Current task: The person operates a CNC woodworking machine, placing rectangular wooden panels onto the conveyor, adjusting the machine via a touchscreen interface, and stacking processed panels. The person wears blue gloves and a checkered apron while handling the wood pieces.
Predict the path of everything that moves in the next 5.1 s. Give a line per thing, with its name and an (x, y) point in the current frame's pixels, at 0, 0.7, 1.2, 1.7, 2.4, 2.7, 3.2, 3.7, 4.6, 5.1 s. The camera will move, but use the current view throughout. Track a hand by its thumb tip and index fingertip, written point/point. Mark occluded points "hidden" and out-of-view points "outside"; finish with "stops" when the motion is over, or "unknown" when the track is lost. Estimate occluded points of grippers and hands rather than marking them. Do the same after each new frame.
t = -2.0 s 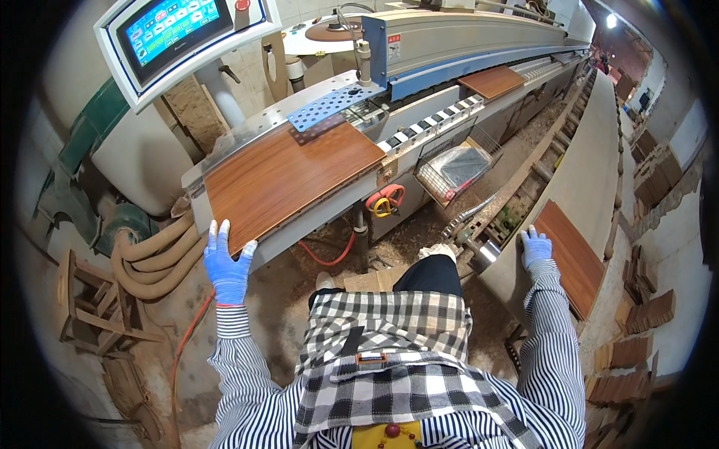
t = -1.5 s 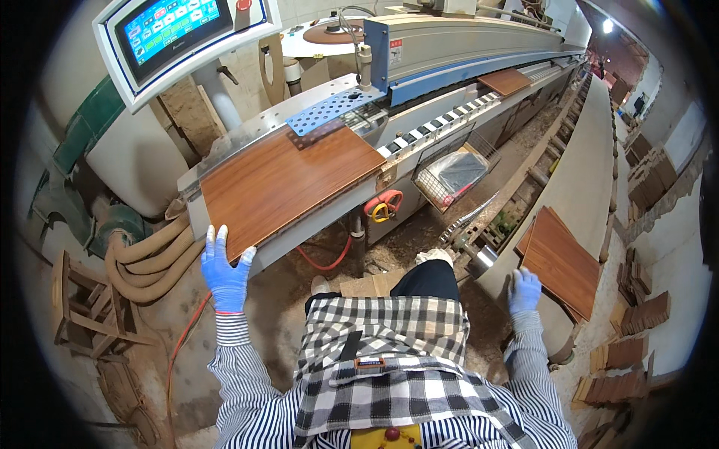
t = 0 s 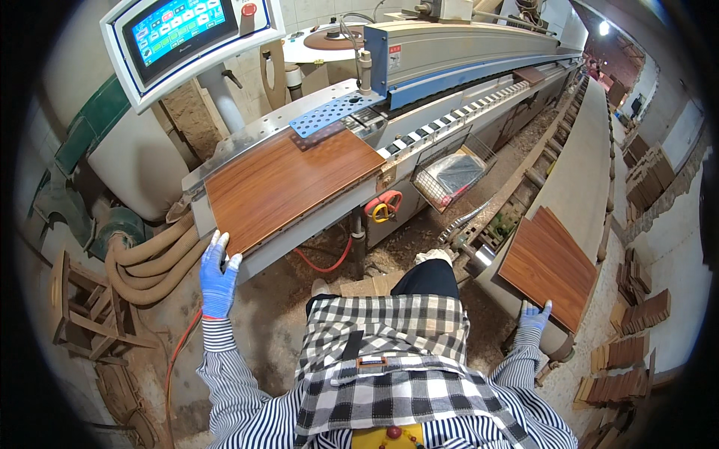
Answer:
brown wood-grain panel: (290, 183) (346, 152) (533, 87) stops
brown wood-grain panel: (547, 272) (546, 274) (539, 282) (454, 218) (284, 188) (300, 179) (364, 173) (367, 176) (308, 176) (303, 175)
brown wood-grain panel: (565, 244) (565, 244) (565, 244) (565, 244) (565, 244) (565, 244) (592, 244) (606, 250) (543, 274) (539, 277)
left hand: (236, 257)/(225, 235) (302, 214)/(286, 189) (306, 218)/(297, 193) (335, 292)/(310, 249) (257, 255)/(234, 235) (257, 245)/(230, 226) (237, 241)/(219, 221) (238, 241)/(219, 222) (247, 250)/(229, 228) (252, 248)/(235, 223)
right hand: (551, 303)/(539, 301) (560, 308)/(547, 306) (552, 318)/(545, 315) (505, 264)/(498, 254) (418, 225)/(403, 213) (501, 262)/(504, 255) (517, 250)/(515, 239) (503, 293)/(509, 280) (540, 310)/(528, 305) (548, 314)/(535, 311)

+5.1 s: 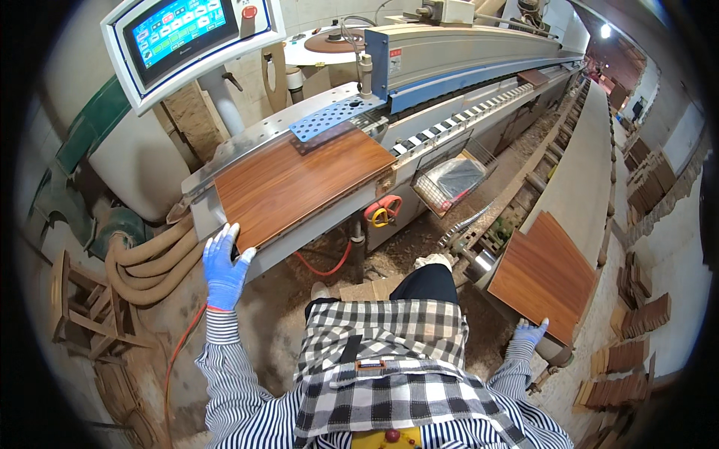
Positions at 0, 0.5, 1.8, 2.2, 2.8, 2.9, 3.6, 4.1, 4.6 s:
brown wood-grain panel: (301, 182) (345, 158) (528, 95) stops
brown wood-grain panel: (538, 283) (539, 284) (295, 210) (295, 185) stops
brown wood-grain panel: (561, 245) (561, 245) (561, 245) (561, 245) (563, 265) (563, 264) (551, 278) (533, 283) (528, 283)
left hand: (251, 252)/(234, 227) (307, 216)/(287, 190) (266, 286)/(239, 258) (260, 248)/(234, 226) (236, 244)/(217, 223) (234, 245)/(215, 225) (239, 246)/(219, 225) (247, 255)/(228, 232) (245, 255)/(232, 234)
right hand: (548, 318)/(534, 315) (555, 323)/(543, 319) (368, 221)/(356, 219) (481, 261)/(479, 255) (516, 252)/(516, 241) (516, 252)/(516, 245) (492, 307)/(490, 308) (523, 311)/(512, 314) (538, 319)/(527, 315)

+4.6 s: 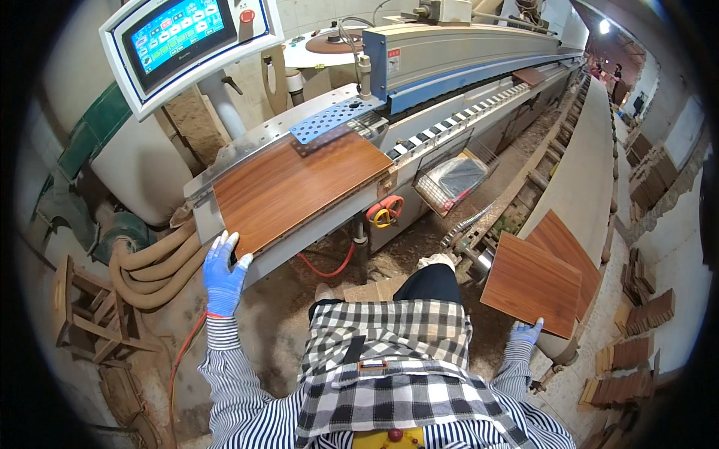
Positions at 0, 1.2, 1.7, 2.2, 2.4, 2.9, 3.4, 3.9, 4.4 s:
brown wood-grain panel: (300, 184) (544, 101) stops
brown wood-grain panel: (532, 283) (453, 240) (303, 214) (307, 183) (302, 181) (307, 180) (309, 182) (315, 179) (304, 188)
brown wood-grain panel: (567, 250) (567, 250) (567, 250) (567, 250) (570, 261) (564, 252) (561, 250) (561, 258) (536, 283)
left hand: (249, 257)/(235, 235) (341, 282)/(323, 241) (270, 289)/(244, 261) (236, 244)/(218, 225) (230, 244)/(212, 226) (230, 245)/(213, 228) (230, 248)/(212, 230) (234, 250)/(216, 231) (243, 253)/(222, 231)
right hand: (543, 318)/(531, 315) (496, 280)/(488, 274) (363, 235)/(350, 226) (551, 294)/(558, 290) (572, 310)/(584, 312) (549, 314)/(552, 315) (534, 248)/(542, 240) (532, 260)/(533, 243) (495, 318)/(501, 314)

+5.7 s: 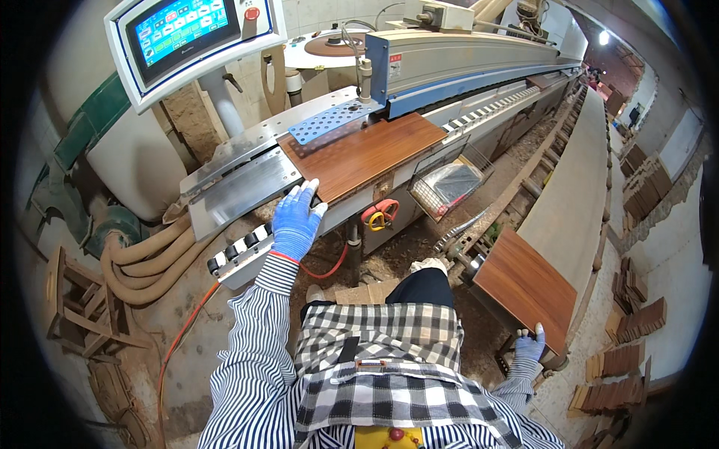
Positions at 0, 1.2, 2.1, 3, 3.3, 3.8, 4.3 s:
brown wood-grain panel: (362, 153) (532, 90) stops
brown wood-grain panel: (528, 286) (279, 192) (283, 190) (297, 187) (316, 177) (317, 175) (349, 159)
left hand: (323, 208)/(312, 183) (247, 259)/(223, 236) (224, 264)/(213, 243) (240, 258)/(227, 235) (265, 242)/(251, 218) (266, 241)/(252, 217) (309, 216)/(294, 192)
right hand: (540, 324)/(537, 324) (388, 241)/(373, 231) (410, 303)/(417, 310) stops

